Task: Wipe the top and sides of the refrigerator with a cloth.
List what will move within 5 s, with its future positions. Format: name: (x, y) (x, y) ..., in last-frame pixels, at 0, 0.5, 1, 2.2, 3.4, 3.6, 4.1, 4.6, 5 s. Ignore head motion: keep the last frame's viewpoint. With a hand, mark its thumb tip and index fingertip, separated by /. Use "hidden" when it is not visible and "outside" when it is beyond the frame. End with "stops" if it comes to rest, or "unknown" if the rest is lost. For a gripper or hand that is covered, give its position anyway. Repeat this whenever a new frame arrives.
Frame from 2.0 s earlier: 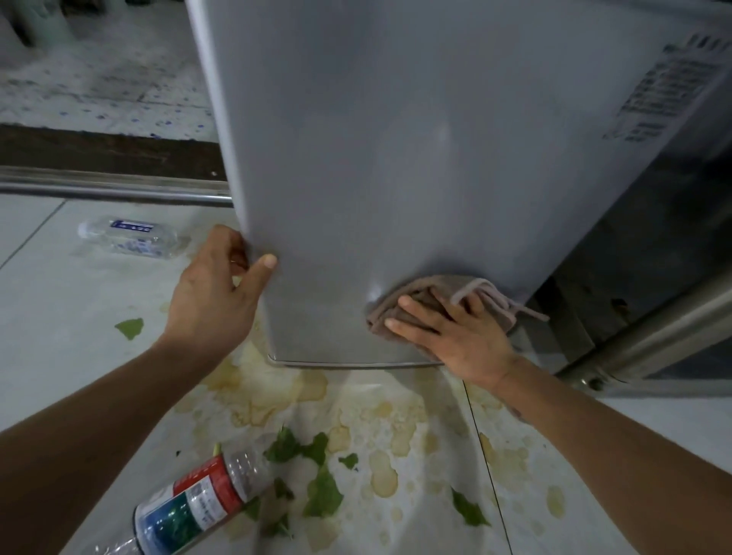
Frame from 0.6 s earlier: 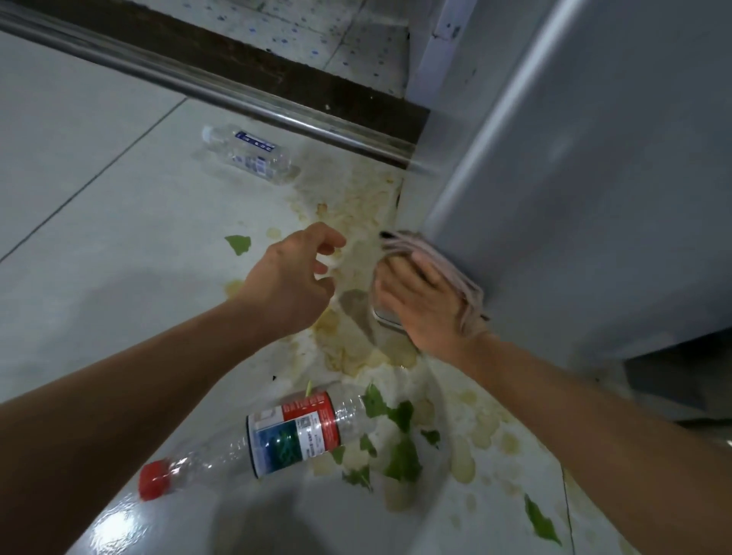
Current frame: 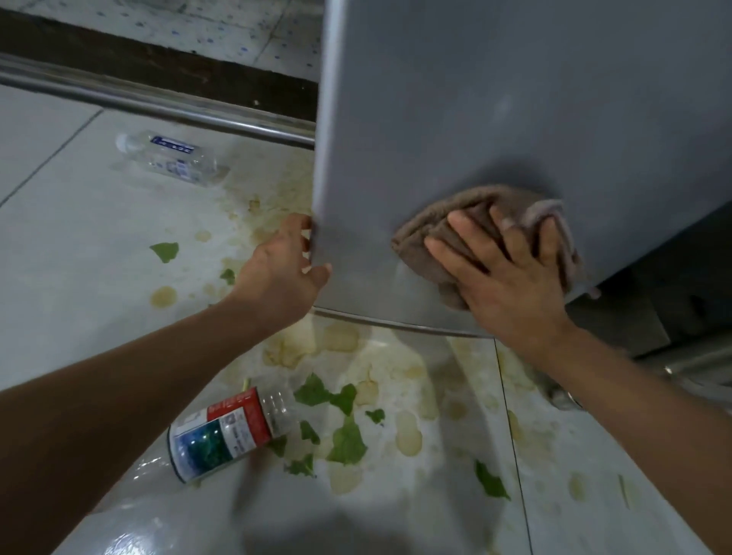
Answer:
brown cleaning cloth: (483, 235) (508, 292) (467, 303) (459, 385) (473, 316) (560, 264) (564, 278) (529, 314) (598, 278)
left hand: (330, 261)/(317, 227) (322, 275)/(299, 224) (439, 298)/(420, 301) (422, 339)/(423, 322) (331, 224)/(310, 210) (337, 230)/(314, 215) (338, 231)/(314, 220) (337, 231)/(313, 221) (330, 243)/(310, 226)
right hand: (459, 253)/(434, 221) (521, 320)/(462, 308) (495, 320)/(487, 237) (479, 398)/(505, 404) (484, 321)/(493, 314) (547, 271)/(563, 264) (538, 284)/(546, 286) (503, 310)/(540, 314) (581, 270)/(651, 260)

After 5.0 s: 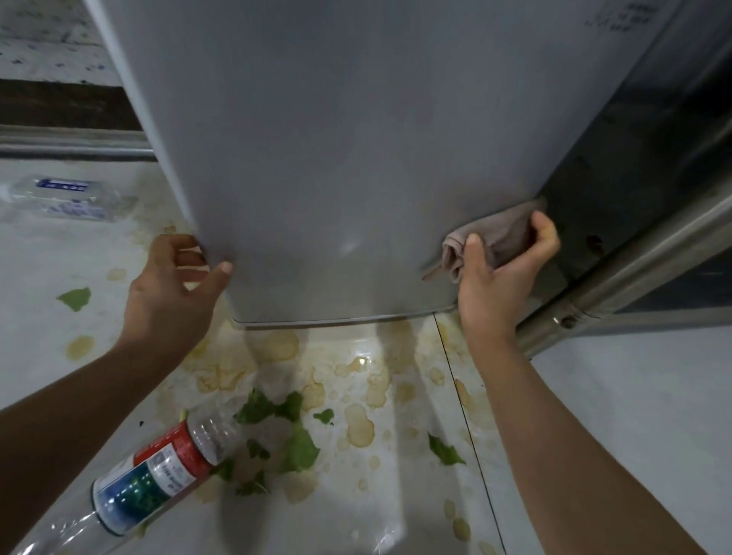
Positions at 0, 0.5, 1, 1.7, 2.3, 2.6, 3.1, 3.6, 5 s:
brown cleaning cloth: (492, 238) (451, 298) (444, 295) (419, 303) (352, 304) (338, 301) (380, 236) (368, 292) (310, 320)
left hand: (227, 257)/(204, 244) (234, 264)/(217, 262) (234, 265)/(214, 263) (233, 265)/(212, 264) (208, 277)/(223, 258) (209, 283)/(222, 253) (187, 297)/(194, 268) (170, 323)/(177, 298) (208, 303)/(199, 267)
right hand: (475, 234)/(533, 212) (451, 294)/(482, 273) (436, 300)/(485, 278) (400, 314)/(455, 301) (332, 313)/(389, 301) (314, 311)/(367, 295) (374, 272)/(360, 251) (400, 307)/(361, 299) (342, 344)/(306, 334)

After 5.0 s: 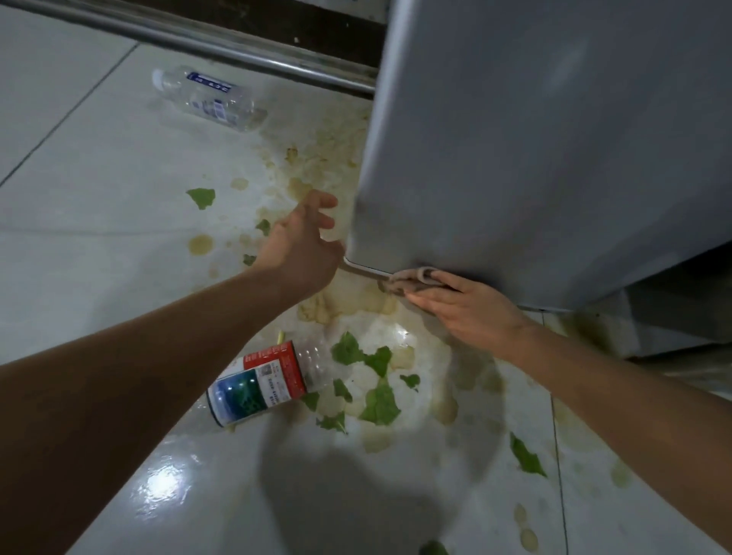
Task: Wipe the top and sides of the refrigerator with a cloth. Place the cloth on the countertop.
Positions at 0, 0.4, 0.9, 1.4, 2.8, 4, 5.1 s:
brown cleaning cloth: (414, 280) (509, 300) (585, 311) (539, 319) hidden hidden hidden
left hand: (339, 234)/(337, 195) (374, 217)/(352, 203) (373, 218)/(354, 207) (338, 270)/(312, 215) unknown
right hand: (442, 315)/(406, 294) (548, 336)/(512, 315) (606, 356)/(588, 340) (543, 330)/(512, 312) unknown

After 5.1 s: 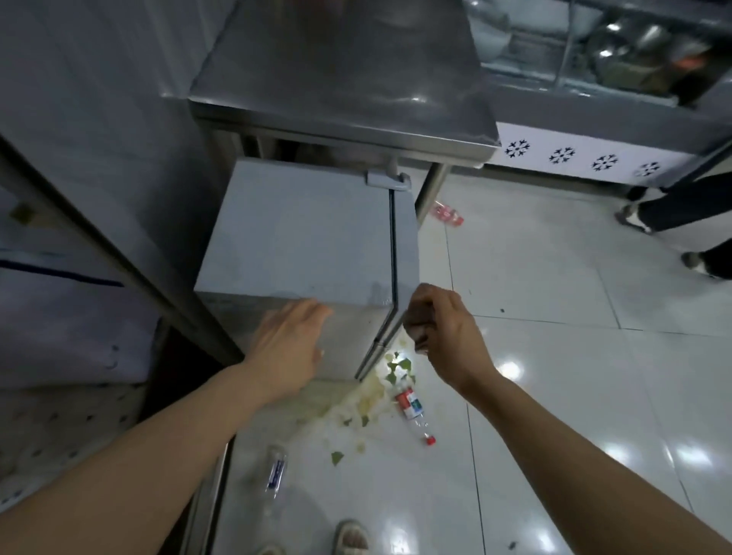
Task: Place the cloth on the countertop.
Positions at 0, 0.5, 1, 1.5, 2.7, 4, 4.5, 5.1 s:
brown cleaning cloth: (419, 320) (400, 305) (406, 306) (383, 319) (298, 305) (223, 302) (244, 324) (290, 332)
left hand: (324, 343)/(330, 301) (309, 331)/(313, 291) (323, 310)/(315, 287) (283, 314)/(276, 285) (217, 307)/(201, 282) (194, 329)/(173, 308) (207, 343)/(191, 322) (248, 334)/(221, 312)
right hand: (433, 326)/(417, 317) (399, 320)/(398, 305) (397, 314)/(398, 301) (369, 324)/(376, 312) (283, 320)/(271, 304) (226, 323)/(208, 305) (253, 346)/(229, 334) (292, 348)/(276, 337)

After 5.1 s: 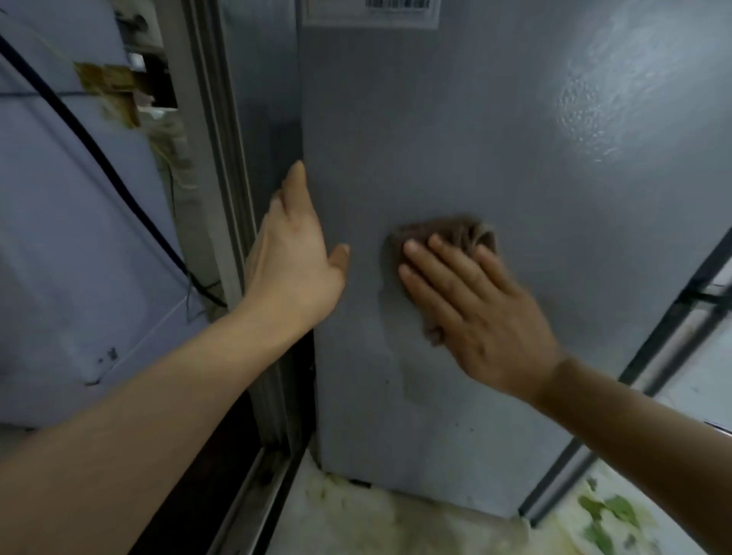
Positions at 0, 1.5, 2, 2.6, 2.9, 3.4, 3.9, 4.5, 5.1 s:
brown cleaning cloth: (444, 249) (675, 306) (592, 391) (488, 371) (495, 288) (429, 274) (360, 285) (326, 362) (403, 401)
left hand: (350, 237)/(311, 153) (488, 323)/(547, 249) (470, 339)/(526, 274) (402, 342)/(426, 274) (333, 343)/(338, 275) (309, 358)/(311, 287) (276, 364)/(264, 295) (270, 397)/(264, 331) (328, 396)/(324, 327)
right hand: (437, 308)/(411, 257) (641, 323)/(693, 260) (573, 417)/(581, 385) (484, 408)/(459, 370) (461, 305)/(469, 259) (409, 297)/(396, 254) (340, 319)/(328, 264) (333, 406)/(314, 381) (424, 427)/(388, 413)

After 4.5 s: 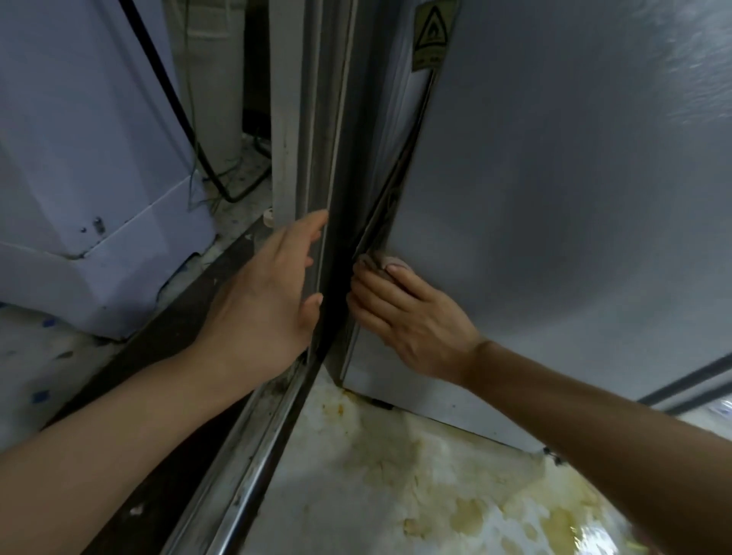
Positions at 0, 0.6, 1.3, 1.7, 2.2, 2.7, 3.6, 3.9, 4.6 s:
brown cleaning cloth: (380, 268) (471, 324) (544, 360) outside outside (610, 410) (474, 364) (484, 339) (425, 304)
left hand: (322, 296)/(326, 206) (391, 305)/(409, 214) (457, 329)/(521, 267) (549, 339)/(625, 292) (508, 372)/(577, 345) (486, 371)/(548, 343) (395, 339)/(433, 306) (351, 337)/(404, 294) (316, 354)/(343, 286)
right hand: (385, 319)/(361, 288) (490, 356)/(452, 335) (557, 391)/(532, 372) (705, 349)/outside outside (615, 426)/(598, 410) (485, 385)/(462, 365) (489, 356)/(469, 330) (427, 328)/(409, 305)

